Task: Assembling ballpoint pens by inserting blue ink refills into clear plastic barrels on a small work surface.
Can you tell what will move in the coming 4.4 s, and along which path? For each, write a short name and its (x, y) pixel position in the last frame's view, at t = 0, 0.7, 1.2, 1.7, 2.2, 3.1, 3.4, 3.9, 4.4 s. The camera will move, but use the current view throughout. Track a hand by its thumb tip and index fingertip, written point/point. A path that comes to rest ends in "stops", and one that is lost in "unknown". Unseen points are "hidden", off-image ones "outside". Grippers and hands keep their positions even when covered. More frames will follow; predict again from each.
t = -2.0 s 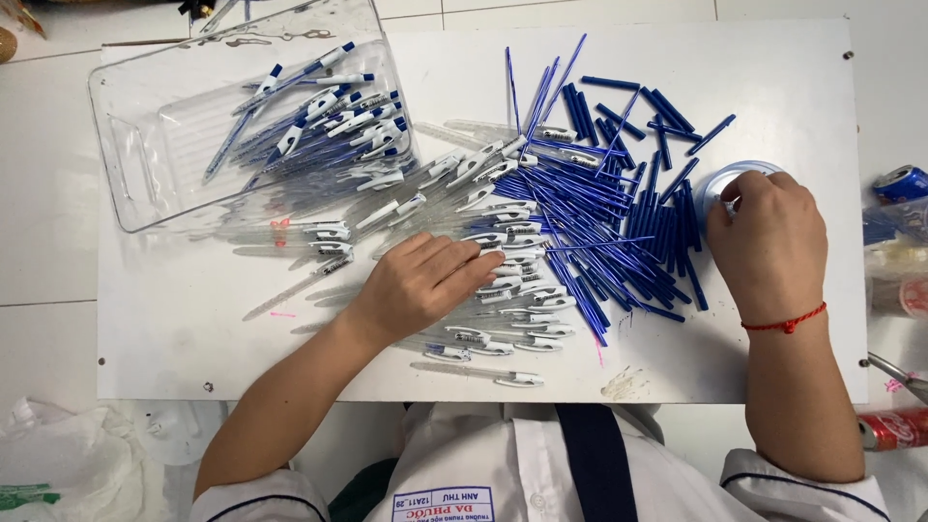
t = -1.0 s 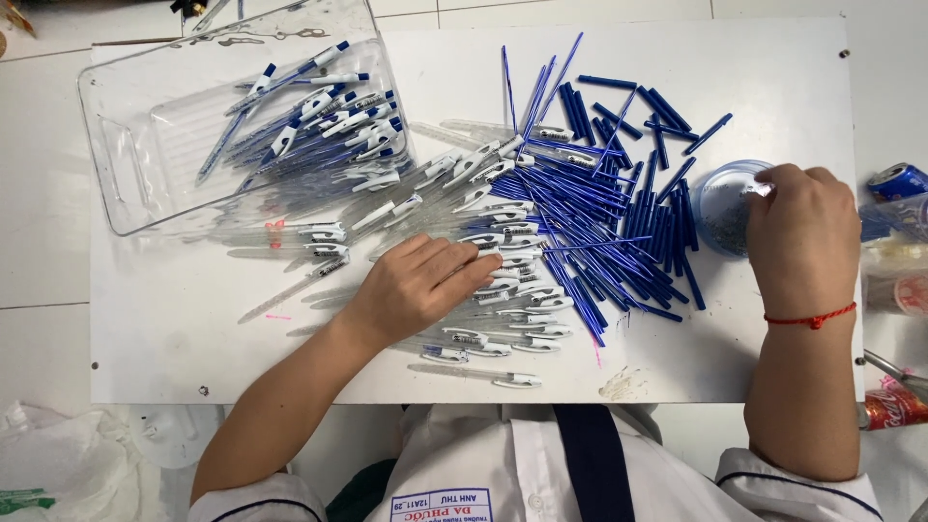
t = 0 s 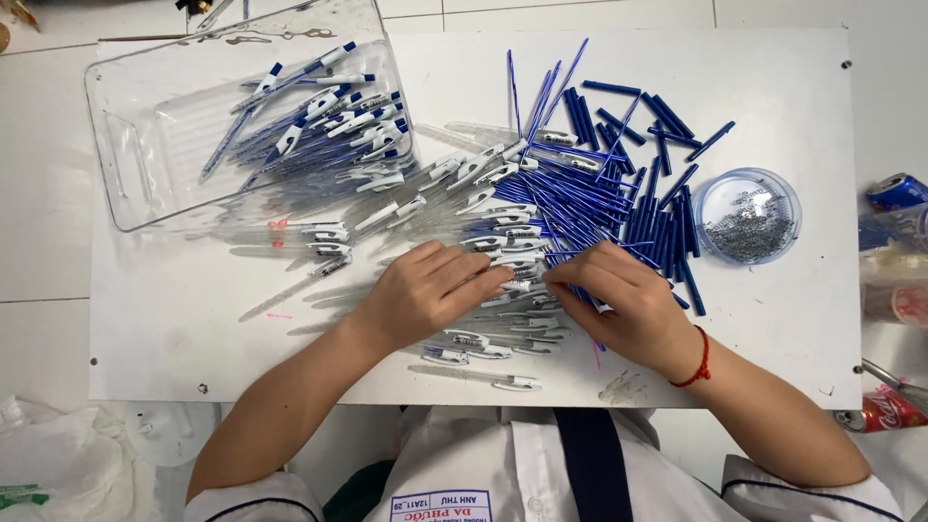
clear pen barrel with white clip: (505, 271) (506, 268) (477, 250) (496, 256) (505, 267) (480, 256) (481, 247) (503, 263) (503, 275)
thin blue ink refill: hidden hidden (593, 243) (580, 249) (546, 275) hidden hidden hidden hidden
left hand: (504, 282)/(510, 268) (506, 278)/(514, 267) (474, 253)/(477, 235) (493, 263)/(500, 251) (504, 270)/(511, 260) (479, 261)/(480, 244) (477, 251)/(495, 225) (493, 265)/(527, 245) (501, 278)/(533, 256)
right hand: (558, 285)/(546, 278) (555, 283)/(549, 266) (593, 247)/(582, 238) (592, 245)/(586, 241) (572, 277)/(559, 274) (585, 271)/(591, 263) (589, 261)/(588, 253) (591, 268)/(577, 257) (574, 286)/(562, 271)

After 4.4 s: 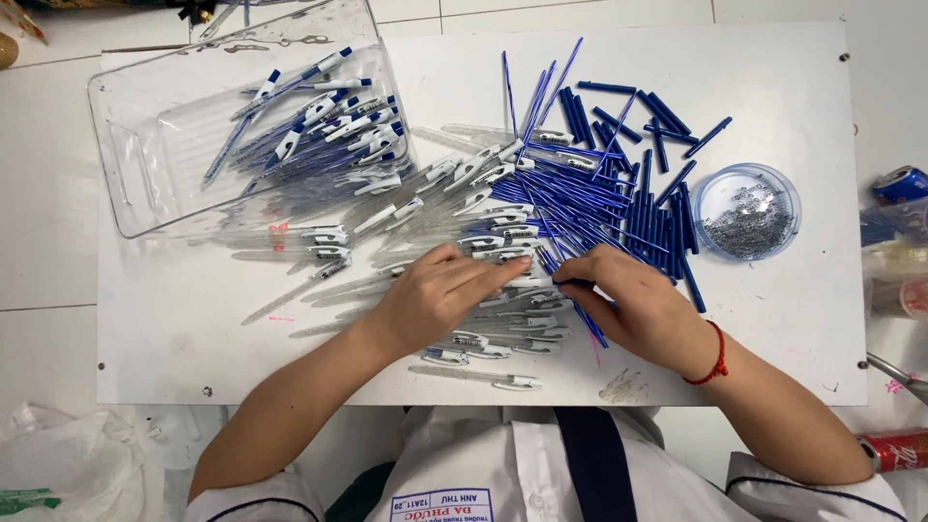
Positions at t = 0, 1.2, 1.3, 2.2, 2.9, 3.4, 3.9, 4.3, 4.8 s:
clear pen barrel with white clip: (500, 277) (489, 281) (489, 282) (490, 266) (493, 271) (459, 223) (298, 142) hidden hidden
dark blue plunger tube: (580, 283) (573, 282) (573, 284) (575, 260) (577, 264) hidden hidden hidden hidden
left hand: (498, 281)/(529, 258) (493, 287)/(490, 276) (495, 288)/(488, 281) (494, 270)/(486, 264) (502, 273)/(491, 264) (460, 236)/(462, 226) (285, 147)/(286, 132) (440, 220)/(441, 206) (438, 219)/(439, 200)
right hand: (571, 287)/(558, 273) (585, 286)/(580, 282) (582, 287)/(577, 283) (592, 266)/(588, 261) (583, 271)/(581, 257) (588, 256)/(579, 223) (596, 238)/(574, 217) (720, 189)/(716, 170) (737, 221)/(733, 209)

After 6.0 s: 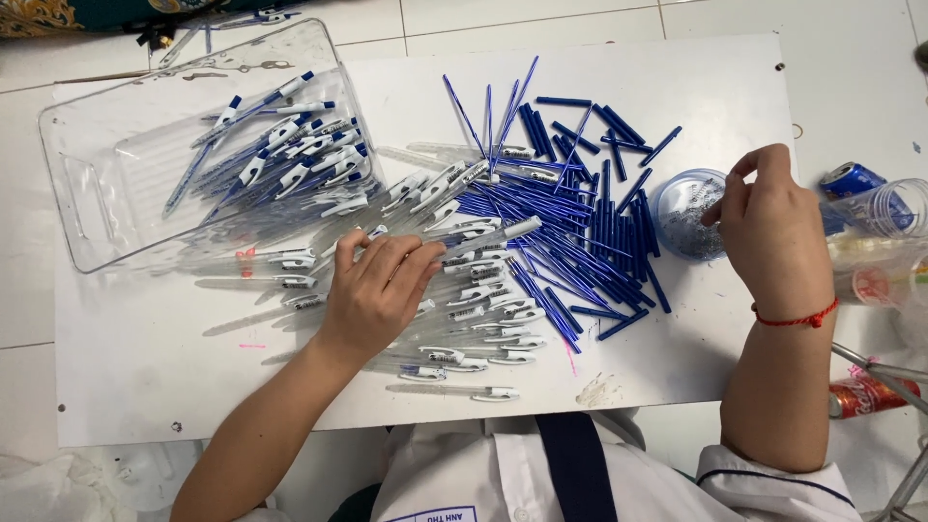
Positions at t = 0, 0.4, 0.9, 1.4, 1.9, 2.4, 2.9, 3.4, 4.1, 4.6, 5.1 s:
clear pen barrel with white clip: (467, 246) (469, 247) (469, 248) (476, 258) (473, 265) (474, 262) (471, 265) (469, 263) (466, 251) stops
thin blue ink refill: hidden hidden hidden hidden hidden hidden hidden hidden hidden (591, 230) (636, 227)
left hand: (434, 258)/(437, 242) (436, 257)/(439, 243) (437, 259)/(439, 243) (444, 263)/(447, 249) (450, 267)/(449, 257) (450, 268)/(452, 257) (451, 268)/(450, 259) (446, 270)/(450, 258) (444, 256)/(443, 244) stops
right hand: (741, 182)/(741, 175) (700, 216)/(695, 196) (686, 227)/(679, 215) (691, 183)/(693, 172) (568, 252)/(557, 248) (564, 252)/(555, 248) (563, 261)/(545, 257) (582, 223)/(557, 190) (570, 196)/(556, 193) (573, 226)/(544, 220) (665, 221)/(682, 221)

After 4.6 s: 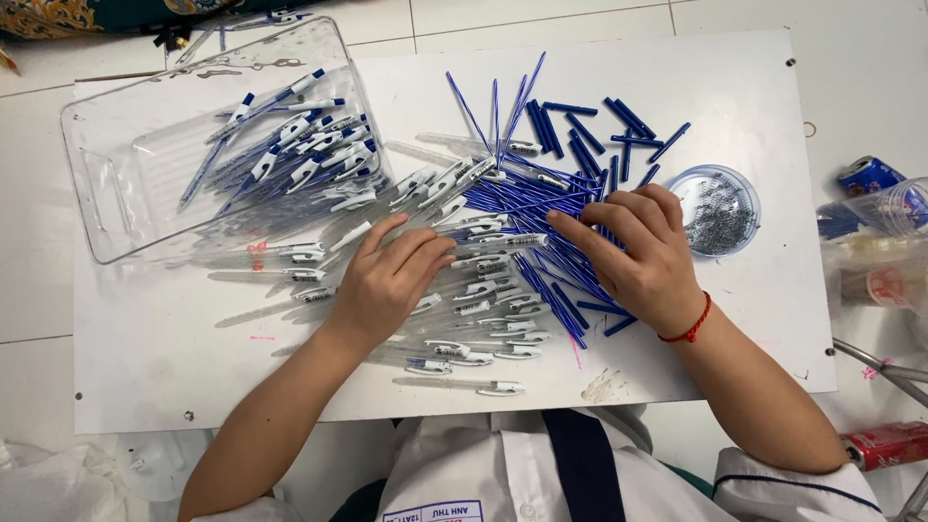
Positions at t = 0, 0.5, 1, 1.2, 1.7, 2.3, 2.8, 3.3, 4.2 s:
clear pen barrel with white clip: (471, 248) (470, 245) (470, 243) (470, 243) (471, 246) (457, 235) (452, 230) (455, 227) (462, 252)
thin blue ink refill: (597, 226) (641, 222) (623, 221) (621, 221) (583, 227) hidden hidden hidden hidden
bunch of thin blue ink refills: (505, 112) (505, 112) (505, 112) (505, 112) (505, 112) (496, 110) (515, 132) hidden hidden
left hand: (451, 254)/(452, 240) (446, 253)/(452, 242) (448, 252)/(451, 240) (447, 253)/(450, 240) (452, 253)/(453, 241) (443, 247)/(442, 235) (436, 241)/(435, 229) (441, 242)/(445, 226) (434, 251)/(436, 238)
right hand: (579, 222)/(551, 216) (671, 216)/(688, 215) (651, 213)/(666, 206) (649, 214)/(663, 206) (619, 221)/(604, 213) (531, 130)/(478, 128) (537, 119)/(528, 112) (591, 212)/(583, 200) (595, 268)/(590, 245)

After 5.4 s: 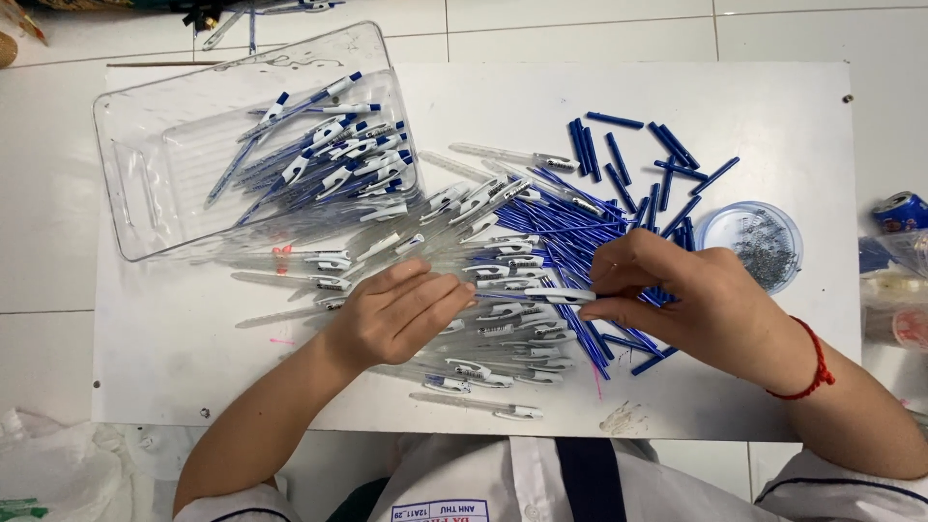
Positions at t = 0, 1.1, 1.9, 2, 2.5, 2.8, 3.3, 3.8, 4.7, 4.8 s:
clear pen barrel with white clip: (500, 294) (295, 132) (325, 149) stops
clear pen barrel with white clip: hidden hidden (512, 298) (507, 292) (505, 286) (504, 287) (507, 294) (508, 303) (499, 276) (500, 276)
dark blue plunger tube: (599, 296) (354, 87) hidden hidden hidden hidden hidden hidden hidden hidden
left hand: (466, 292)/(466, 290) (271, 173)/(269, 163) (510, 301)/(509, 284) (502, 294)/(502, 283) (498, 291)/(497, 282) (498, 291)/(497, 280) (504, 298)/(502, 287) (503, 303)/(502, 292) (483, 296)/(494, 281) (485, 293)/(494, 278)
right hand: (594, 325)/(605, 280) (612, 290)/(608, 257) (571, 305)/(560, 291) (626, 284)/(615, 263) (727, 228)/(762, 227) (731, 230)/(754, 230) (637, 284)/(636, 284) (584, 313)/(578, 300) (635, 205)/(626, 194) (649, 196)/(643, 186)

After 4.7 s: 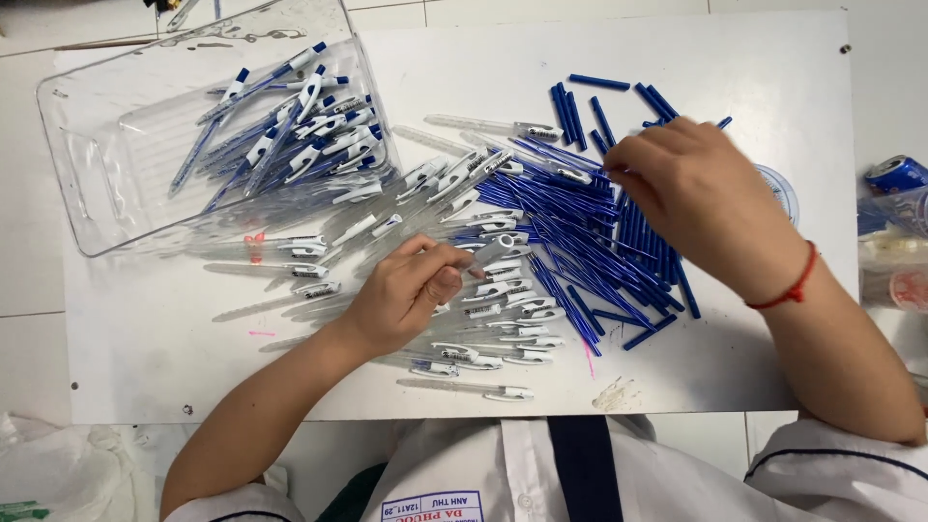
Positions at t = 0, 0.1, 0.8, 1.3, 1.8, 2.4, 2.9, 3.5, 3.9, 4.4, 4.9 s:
clear pen barrel with white clip: (478, 260) (480, 259) (478, 255) (466, 277) (483, 277) (488, 276) (486, 274) (487, 275) (489, 282) (487, 285) (491, 305)
thin blue ink refill: (580, 161) (592, 159) (585, 209) hidden hidden hidden hidden hidden hidden hidden hidden
dark blue plunger tube: hidden hidden hidden hidden (627, 204) (631, 204) (634, 214) (618, 205) (580, 241) (560, 249) (557, 264)
left hand: (463, 281)/(475, 264) (464, 278)/(474, 261) (465, 262)/(468, 251) (454, 287)/(474, 276) (472, 285)/(482, 273) (479, 287)/(486, 275) (478, 284)/(487, 272) (478, 283)/(485, 271) (483, 289)/(487, 277) (478, 295)/(489, 295) (484, 300)/(488, 333)
right hand: (621, 179)/(611, 166) (635, 168)/(627, 158) (640, 201)/(622, 190) (658, 182)/(645, 154) (637, 192)/(625, 194) (648, 202)/(630, 194) (651, 211)/(637, 208) (634, 218)/(621, 205) (574, 268)/(567, 246) (559, 270)/(546, 249) (558, 280)/(534, 252)

